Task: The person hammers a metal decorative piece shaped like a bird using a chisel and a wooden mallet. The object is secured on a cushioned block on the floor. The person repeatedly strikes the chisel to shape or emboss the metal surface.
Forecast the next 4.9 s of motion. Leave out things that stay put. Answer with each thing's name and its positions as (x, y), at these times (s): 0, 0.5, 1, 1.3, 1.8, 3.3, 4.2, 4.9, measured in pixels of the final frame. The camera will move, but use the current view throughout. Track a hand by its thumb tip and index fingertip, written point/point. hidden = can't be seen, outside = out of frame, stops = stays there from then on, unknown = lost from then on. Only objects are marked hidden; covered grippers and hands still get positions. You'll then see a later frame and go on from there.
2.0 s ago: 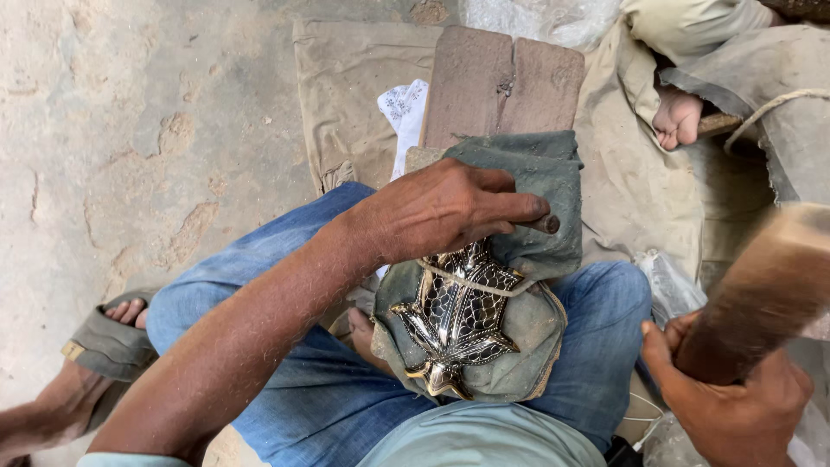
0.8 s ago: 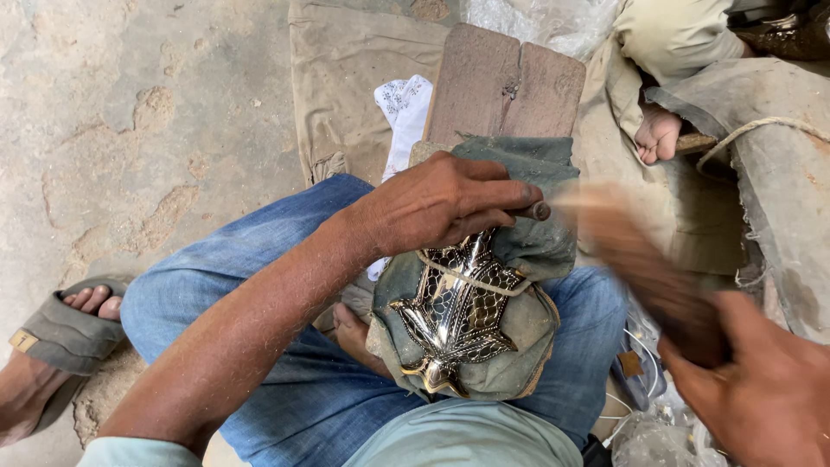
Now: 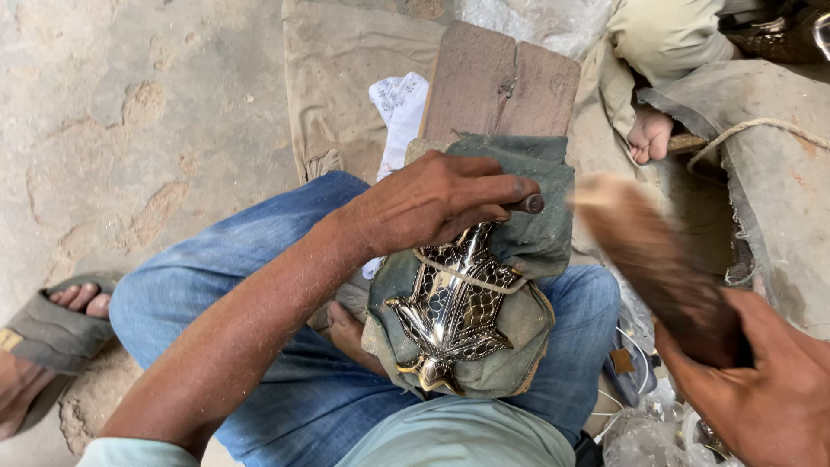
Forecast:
flat wooden mallet: (661, 275) (609, 271) (564, 341) (675, 283) (601, 272) (557, 243) (593, 220) (617, 191)
small steel chisel: (519, 205) (501, 209) (453, 208) (458, 213) (459, 224) (455, 221) (468, 212) (472, 214)
left hand: (507, 220)/(535, 187) (494, 222)/(512, 197) (467, 230)/(464, 195) (473, 231)/(465, 202) (470, 231)/(475, 210) (470, 229)/(478, 204) (474, 232)/(479, 188) (477, 232)/(478, 195)
right hand: (668, 325)/(695, 286) (644, 334)/(667, 298) (538, 368)/(545, 339) (604, 369)/(626, 320) (617, 327)/(661, 283) (600, 292)/(631, 262) (614, 276)/(650, 252) (611, 270)/(643, 243)

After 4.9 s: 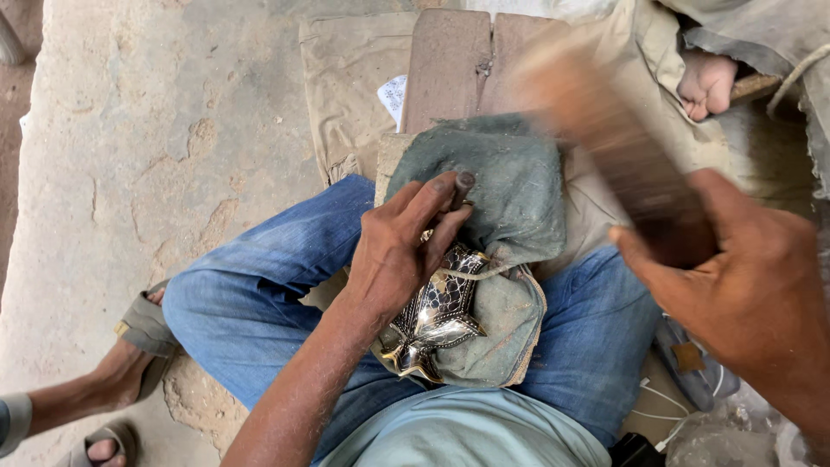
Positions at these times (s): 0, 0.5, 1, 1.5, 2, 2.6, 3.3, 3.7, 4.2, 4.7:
flat wooden mallet: (620, 153) (566, 193) (560, 180) (630, 127) (749, 309) (623, 414) outside (613, 389) (572, 335) (608, 340)
small steel chisel: (455, 196) (447, 202) (450, 193) (449, 191) (380, 225) (435, 370) (392, 298) (364, 298) (379, 314) (367, 276)
black and gold engraved metal ornament: (438, 298) (438, 298) (438, 298) (438, 298) (438, 298) (438, 298) (438, 298) (438, 298) (424, 289) (407, 275)
left hand: (464, 214)/(458, 175) (465, 217)/(457, 187) (464, 216)/(453, 172) (463, 214)/(450, 170) (407, 238)/(382, 212) (452, 394)/(446, 364) (412, 319)/(407, 315) (378, 312)/(377, 283) (387, 327)/(389, 301) (384, 292)/(375, 287)
right hand: (622, 244)/(658, 210) (619, 237)/(649, 208) (628, 231)/(657, 216) (638, 217)/(677, 200) (630, 323)/(664, 298) (531, 347)/(553, 341) (555, 433)/(587, 419) (513, 382)/(542, 358) (502, 338)/(523, 322) (526, 371)/(552, 345)

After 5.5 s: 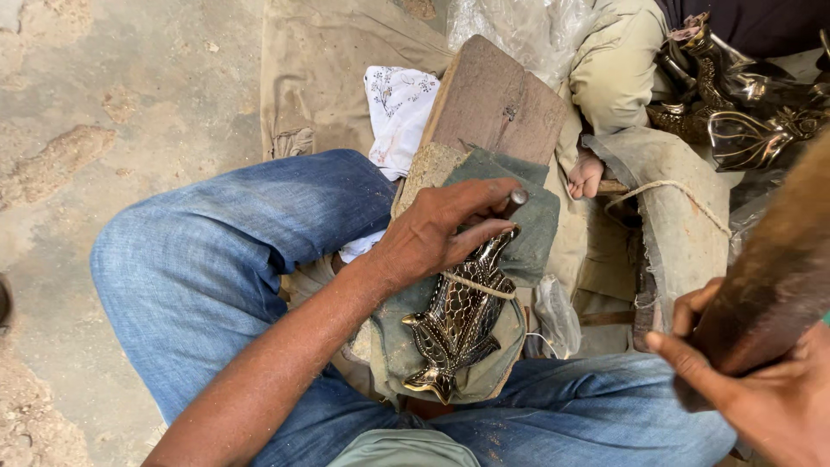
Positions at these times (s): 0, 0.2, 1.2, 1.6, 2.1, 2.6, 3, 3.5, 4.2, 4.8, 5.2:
flat wooden mallet: (772, 279) (705, 230) (646, 243) (742, 210) (786, 277) (730, 180) (650, 215) (702, 203) (688, 210) (636, 218) (640, 218)
small steel chisel: (510, 206) (510, 201) (511, 217) (516, 213) (510, 210) (495, 192) (498, 200) (489, 199) (499, 198) (500, 207) (505, 205)
left hand: (506, 231)/(517, 187) (510, 230)/(520, 187) (509, 231)/(528, 201) (508, 232)/(527, 198) (502, 229)/(519, 196) (492, 215)/(499, 174) (498, 223)/(504, 181) (496, 218)/(503, 187) (501, 226)/(506, 188) (500, 229)/(509, 193) (501, 227)/(513, 185)
right hand: (663, 341)/(691, 321) (715, 283)/(744, 253) (740, 303)/(741, 244) (721, 298)/(722, 235) (734, 302)/(725, 238) (737, 292)/(727, 224) (751, 287)/(735, 207) (742, 282)/(741, 215) (740, 262)/(746, 211) (739, 288)/(730, 222) (718, 280)/(727, 219)

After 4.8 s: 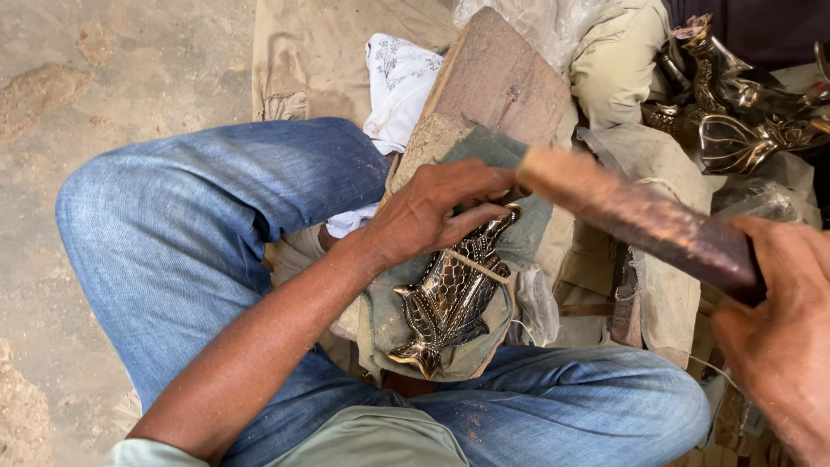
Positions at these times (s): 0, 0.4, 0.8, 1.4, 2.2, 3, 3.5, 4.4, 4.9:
flat wooden mallet: (645, 221) (649, 220) (662, 217) (678, 209) (753, 179) (757, 217) (642, 236) (499, 142) (554, 165)
small steel chisel: (510, 193) (515, 192) (521, 194) (525, 200) (519, 206) (518, 202) (524, 208) (311, 405) (380, 450)
black and gold engraved metal ornament: (454, 287) (454, 287) (454, 287) (454, 287) (454, 287) (454, 287) (454, 287) (454, 287) (494, 318)
left hand: (507, 217)/(521, 179) (509, 215)/(526, 172) (509, 219)/(528, 174) (505, 223)/(529, 177) (504, 228)/(535, 183) (505, 228)/(537, 183) (506, 229)/(538, 187) (335, 410)/(340, 364) (368, 394)/(394, 381)
right hand: (740, 300)/(741, 233) (719, 290)/(740, 230) (725, 279)/(733, 236) (717, 284)/(722, 238) (691, 276)/(707, 251) (678, 276)/(695, 249) (696, 300)/(694, 252) (522, 244)/(510, 192) (526, 253)/(520, 217)

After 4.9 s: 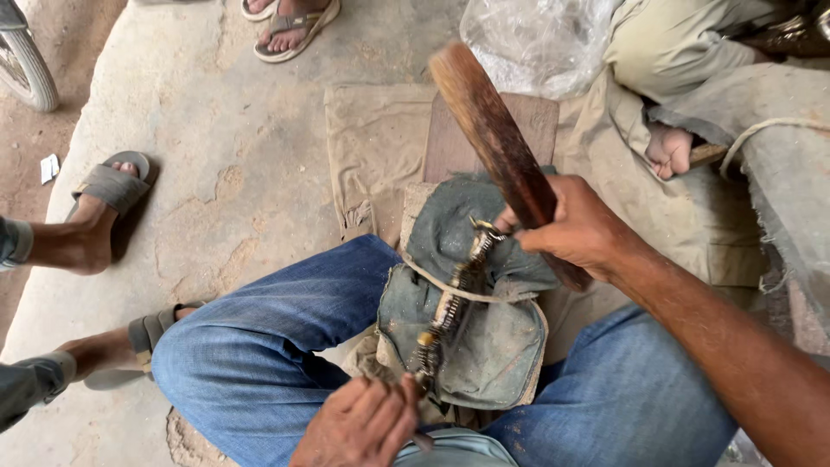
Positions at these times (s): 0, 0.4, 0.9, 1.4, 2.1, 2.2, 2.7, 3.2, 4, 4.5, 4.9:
flat wooden mallet: (508, 162) (535, 213) (515, 161) (684, 224) (740, 369) (737, 381) (691, 409) outside (638, 457) (739, 460) (705, 441)
small steel chisel: (418, 438) (495, 457) (467, 447) (487, 466) (492, 296) (509, 299) (551, 311) (564, 340) (557, 337) (558, 335) (556, 330)
black and gold engraved metal ornament: (453, 305) (497, 325) (450, 286) (459, 284) stops
left hand: (404, 395)/(415, 379) (479, 436)/(493, 420) (464, 430)/(475, 408) outside/(499, 458) (494, 319)/(497, 296) (500, 320)/(514, 289) (529, 328)/(560, 306) (536, 345)/(590, 328) (533, 345)/(585, 322) stops
right hand: (525, 244)/(505, 216) (545, 271)/(528, 247) (508, 231)/(497, 192) (637, 253)/(654, 236) (721, 307)/(740, 301) (710, 333)/(729, 317) outside/(631, 431) outside outside outside outside

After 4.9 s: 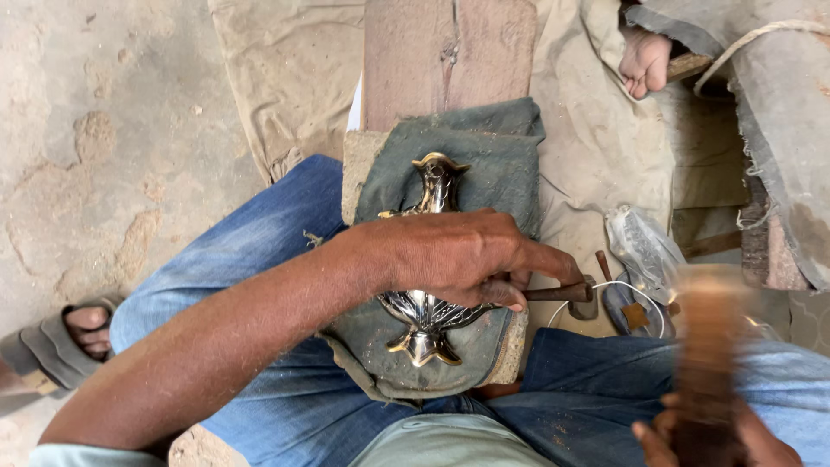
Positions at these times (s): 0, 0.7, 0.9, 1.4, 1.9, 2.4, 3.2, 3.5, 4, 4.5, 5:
flat wooden mallet: (709, 370) (783, 389) (795, 437) (746, 367) (713, 358) (720, 399) (605, 360) (686, 330) (692, 329) (722, 362) (693, 325)
small steel chisel: (554, 293) (550, 287) (547, 289) (567, 257) (564, 271) (558, 282) (538, 288) (540, 221) (538, 254) (546, 272) (535, 271)
left hand: (528, 315)/(589, 276) (514, 310)/(568, 268) (515, 310)/(570, 274) (547, 291)/(586, 254) (537, 303)/(582, 246) (531, 312)/(584, 263) (519, 313)/(562, 276) (525, 270)/(540, 209) (517, 278)/(541, 241) (522, 286)/(559, 251) (515, 289)/(544, 255)
right hand: (647, 439)/(679, 397) (668, 422)/(687, 411) (672, 424)/(688, 413) (656, 429)/(661, 395) (618, 404)/(625, 377) (640, 409)/(642, 383) (621, 414)/(620, 400) (627, 406)/(648, 375) (602, 407)/(625, 360) (622, 397)/(669, 368) (612, 393)/(656, 351)

